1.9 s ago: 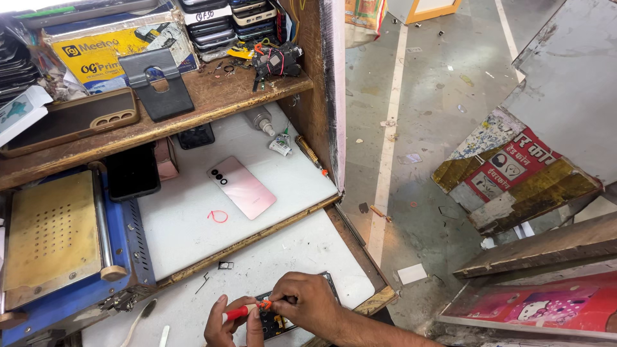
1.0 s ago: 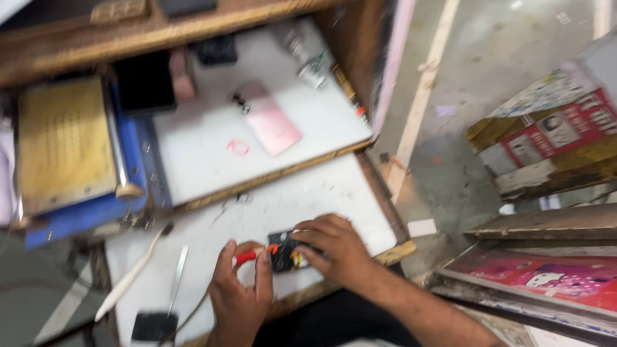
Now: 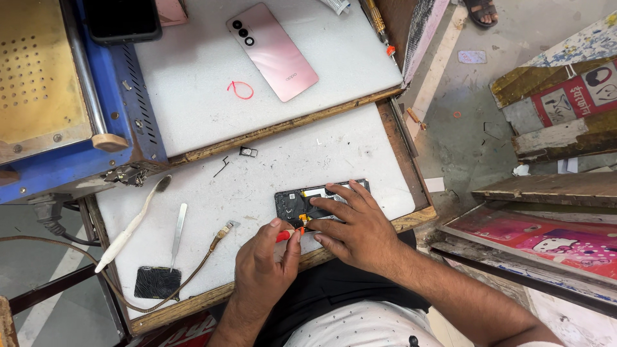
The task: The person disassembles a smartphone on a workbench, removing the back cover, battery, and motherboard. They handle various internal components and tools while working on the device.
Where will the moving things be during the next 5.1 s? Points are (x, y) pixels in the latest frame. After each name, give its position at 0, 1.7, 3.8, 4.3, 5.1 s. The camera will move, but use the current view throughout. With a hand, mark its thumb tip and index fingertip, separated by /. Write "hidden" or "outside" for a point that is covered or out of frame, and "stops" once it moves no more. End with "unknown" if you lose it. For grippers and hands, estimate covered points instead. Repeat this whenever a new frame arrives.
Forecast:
red precision screwdriver: (286, 234) hidden hidden (191, 233) (191, 233)
opened smartphone body: (320, 203) (328, 214) (315, 216) (325, 195) (317, 188)
right hand: (317, 243)/(314, 227) (322, 237)/(313, 227) (319, 250)/(314, 242) (340, 213)/(321, 194) (333, 184)/(327, 175)

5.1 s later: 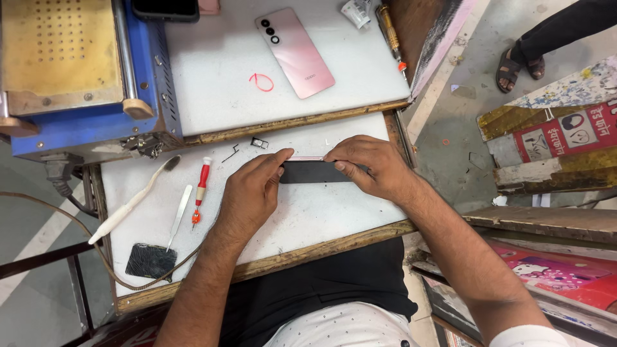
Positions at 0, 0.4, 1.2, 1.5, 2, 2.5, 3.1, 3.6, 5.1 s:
red precision screwdriver: (201, 191) (201, 191) (201, 191) (201, 191) (201, 191) (201, 191) (201, 191) (218, 170) (299, 183)
opened smartphone body: (318, 171) (320, 173) (319, 173) (321, 173) (324, 181) (272, 191) (306, 209) (306, 209) (325, 207)
pink phone frame: (310, 158) (310, 161) (311, 161) (312, 164) (324, 180) hidden hidden hidden hidden
black motherboard cover: hidden hidden hidden hidden hidden (259, 157) (334, 201) (337, 199) (340, 198)
left hand: (280, 174)/(289, 151) (281, 177)/(291, 155) (282, 177)/(292, 155) (282, 177)/(292, 156) (282, 205)/(277, 193) (267, 191)/(266, 178) (280, 195)/(276, 178) (211, 196)/(193, 188) (332, 194)/(332, 185)
right hand: (334, 168)/(329, 159) (337, 172)/(330, 161) (344, 173)/(329, 162) (339, 173)/(329, 163) (340, 190)/(336, 176) (313, 238)/(315, 235) (355, 191)/(352, 182) (343, 209)/(338, 195) (336, 223)/(330, 205)

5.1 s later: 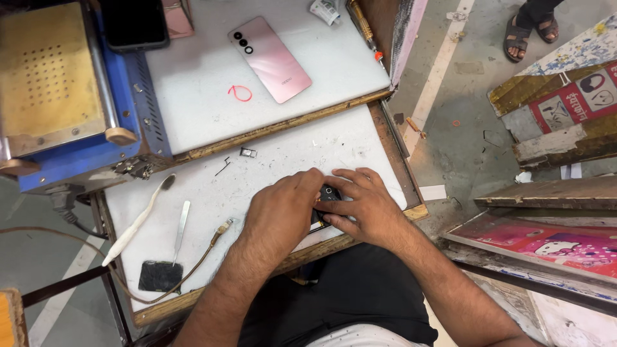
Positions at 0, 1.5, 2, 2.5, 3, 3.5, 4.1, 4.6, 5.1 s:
red precision screwdriver: (251, 190) (248, 168) hidden hidden hidden (205, 187) (211, 189) (221, 184) (225, 182)
opened smartphone body: (314, 209) (311, 216) (312, 216) (310, 218) (294, 219) (279, 221) (278, 220) (290, 222) (290, 222)
black motherboard cover: (329, 200) (328, 212) (329, 213) (330, 213) (326, 209) hidden hidden hidden hidden
left hand: (316, 196)/(314, 187) (314, 194)/(324, 177) (314, 190)/(321, 177) (318, 191)/(310, 166) (251, 187)/(217, 161) (223, 184)/(182, 166) (227, 186)/(189, 165) (234, 184)/(195, 160) (237, 180)/(200, 155)
right hand: (327, 224)/(319, 207) (331, 218)/(325, 204) (335, 211)/(330, 191) (336, 210)/(330, 191) (331, 207)/(324, 193) (310, 202)/(312, 194) (313, 204)/(309, 196) (318, 200)/(314, 189) (318, 189)/(314, 179)

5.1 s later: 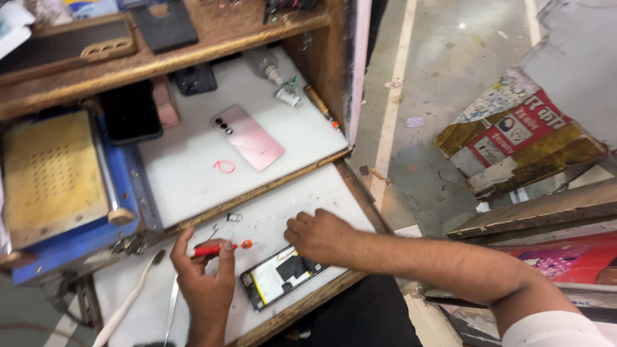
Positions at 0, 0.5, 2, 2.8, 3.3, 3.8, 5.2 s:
red precision screwdriver: (218, 249) (189, 265) (170, 295) stops
opened smartphone body: (283, 274) (283, 274) (249, 269) (249, 271) (249, 270) (251, 268) (266, 266)
pink phone frame: hidden hidden (251, 265) (254, 264) (257, 260) (264, 247) (270, 262)
left hand: (229, 246)/(193, 229) (199, 256)/(169, 235) (259, 266)/(226, 248) (270, 270)/(226, 250) (275, 270)/(227, 248) (295, 276)/(227, 243) (278, 272)/(277, 245)
right hand: (304, 241)/(300, 233) (283, 225)/(279, 219) (298, 298)/(287, 281) (301, 291)/(288, 275) (294, 279)/(286, 264) (282, 267)/(280, 259) (321, 266)/(303, 250)

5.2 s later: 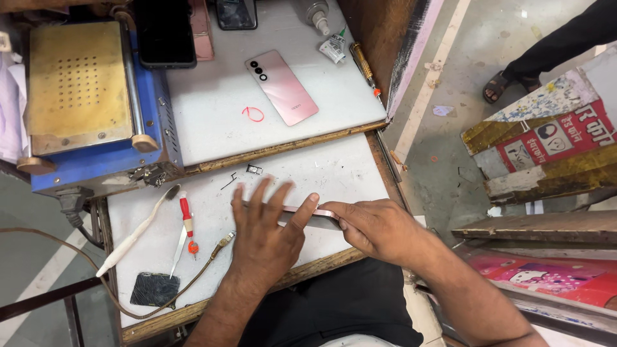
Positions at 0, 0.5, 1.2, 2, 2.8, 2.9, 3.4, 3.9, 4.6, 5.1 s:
opened smartphone body: (292, 211) (273, 216) (275, 219) (292, 215) (302, 217) (304, 217) (310, 211) (296, 212) (316, 222) (324, 226)
pink phone frame: (292, 209) (273, 215) (275, 216) (295, 208) (300, 205) (304, 204) (315, 200) (296, 205) (315, 222) (326, 231)
left hand: (296, 222)/(306, 193) (261, 208)/(235, 190) (268, 212)/(238, 195) (309, 228)/(276, 186) (333, 221)/(295, 182) (328, 222)/(301, 184) (325, 225)/(283, 190) (303, 226)/(309, 194) (314, 242)/(314, 228) (296, 252)/(298, 219)
right hand: (343, 224)/(330, 205) (330, 231)/(316, 220) (329, 237)/(312, 221) (325, 227)/(311, 211) (319, 216)/(314, 198) (325, 214)/(319, 200) (348, 207)/(333, 193) (345, 213)/(329, 197) (338, 236)/(331, 205) (352, 230)/(349, 184)

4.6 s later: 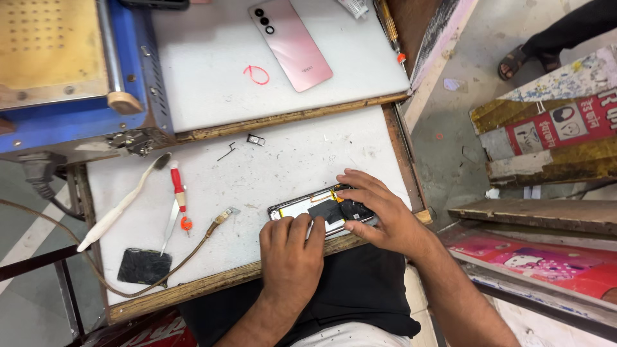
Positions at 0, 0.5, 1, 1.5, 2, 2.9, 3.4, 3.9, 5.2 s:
pink phone frame: (321, 211) (332, 221) (319, 186) (318, 186) (329, 188) (330, 187) (327, 185) (327, 175) (307, 187)
black motherboard cover: (355, 201) (356, 197) (352, 198) (356, 203) (356, 203) (350, 198) (363, 192) (386, 129) (374, 132)
left hand: (318, 233)/(319, 217) (297, 242)/(301, 206) (282, 203)/(279, 179) (281, 203)/(279, 182) (296, 213)/(287, 176) (295, 210)/(286, 173) (293, 209)/(283, 172) (285, 201)/(280, 171) (302, 238)/(296, 225)
right hand: (345, 228)/(340, 194) (359, 221)/(361, 172) (331, 235)/(349, 208) (362, 215)/(365, 207) (365, 207)/(366, 202) (345, 212)/(358, 183) (373, 205)/(368, 178) (395, 124)/(397, 99) (355, 181)/(352, 166)

